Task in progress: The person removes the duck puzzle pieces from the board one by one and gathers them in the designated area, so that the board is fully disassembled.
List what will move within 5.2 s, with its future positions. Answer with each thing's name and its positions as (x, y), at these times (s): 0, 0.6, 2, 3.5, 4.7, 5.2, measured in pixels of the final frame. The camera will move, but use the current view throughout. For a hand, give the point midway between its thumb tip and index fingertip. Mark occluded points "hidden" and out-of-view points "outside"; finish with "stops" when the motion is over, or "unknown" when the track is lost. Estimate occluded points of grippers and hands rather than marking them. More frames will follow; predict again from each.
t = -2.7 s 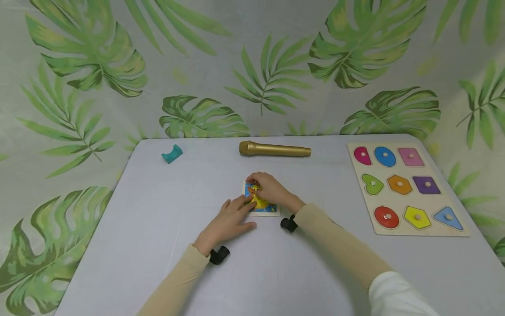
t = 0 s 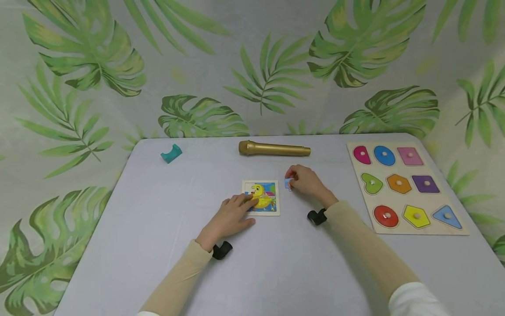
puzzle piece with duck head: (260, 188) (260, 188) (259, 187) (301, 185) stops
right hand: (291, 181) (272, 184) (263, 183) (303, 182) (273, 191) (272, 184)

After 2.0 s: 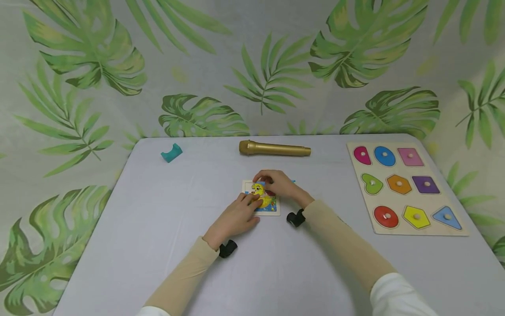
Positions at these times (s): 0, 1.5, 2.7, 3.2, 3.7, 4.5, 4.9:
puzzle piece with duck head: (260, 187) (301, 185) stops
blue and green sky puzzle piece: (270, 187) (270, 187) (273, 188) (270, 186) (291, 183) (314, 187) (313, 187)
right hand: (263, 183) (304, 182) (273, 191) (272, 184) (295, 178) (318, 183) (316, 183)

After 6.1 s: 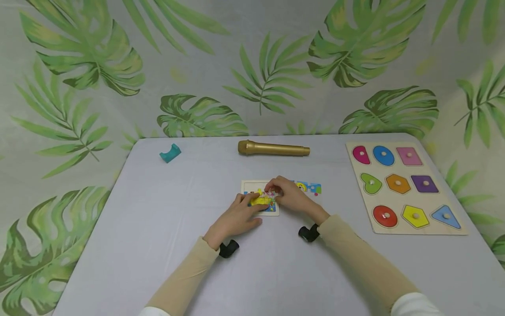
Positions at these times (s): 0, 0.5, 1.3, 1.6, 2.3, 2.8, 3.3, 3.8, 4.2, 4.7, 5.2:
pink puzzle piece with duck tail: (271, 196) (270, 195) (306, 193) (316, 198) stops
yellow duck body puzzle piece: (260, 197) (260, 197) (260, 197) (260, 197) (260, 197) (260, 197) (259, 197) (260, 195) (260, 196) (275, 192) (300, 194)
right hand: (274, 194) (272, 192) (308, 188) (318, 193) (316, 195) (284, 192) (267, 194) (266, 192) (265, 191) (279, 186) (305, 187)

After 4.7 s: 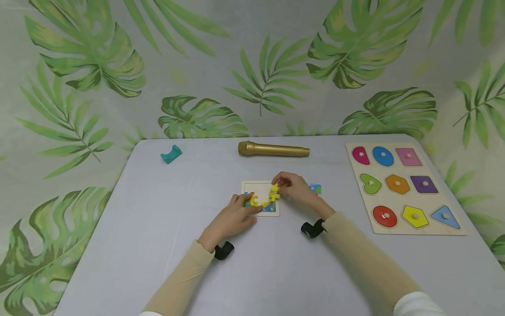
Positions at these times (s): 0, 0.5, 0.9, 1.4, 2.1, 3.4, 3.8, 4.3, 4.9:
yellow duck body puzzle piece: (275, 192) (300, 194) (302, 198) (303, 199) hidden hidden (303, 202) stops
blue and yellow duck chest puzzle piece: (248, 197) (248, 197) (248, 197) (248, 197) (248, 197) (265, 193) (287, 195) (289, 197) hidden
right hand: (279, 187) (305, 187) (306, 192) (305, 193) (271, 193) (269, 188) (291, 191) (294, 192) (283, 196)

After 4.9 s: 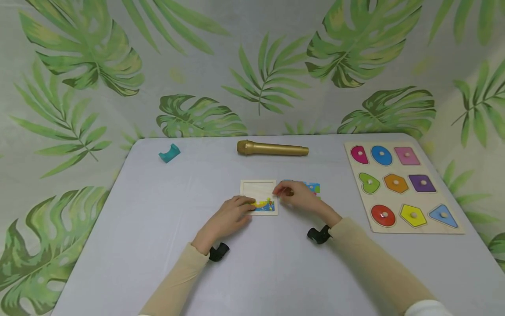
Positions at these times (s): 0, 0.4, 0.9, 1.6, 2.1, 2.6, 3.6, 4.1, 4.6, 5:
blue water corner puzzle piece: (269, 206) (269, 206) (269, 206) (277, 202) (303, 203) (314, 211) stops
right hand: (282, 195) (272, 201) (271, 201) (282, 194) (307, 197) (319, 205) (302, 198) (270, 201) stops

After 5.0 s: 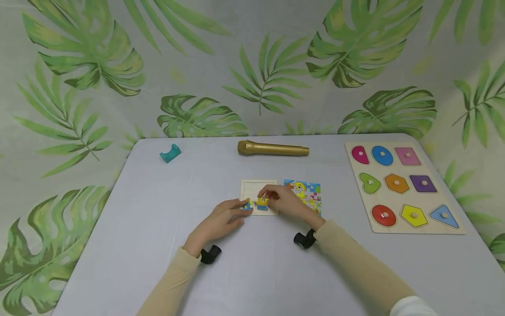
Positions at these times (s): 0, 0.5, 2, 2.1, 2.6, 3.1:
yellow and blue duck belly puzzle piece: (263, 205) (292, 204) hidden hidden (304, 210) (304, 210)
right hand: (268, 199) (295, 199) (266, 199) (262, 200) (254, 199) (258, 198)

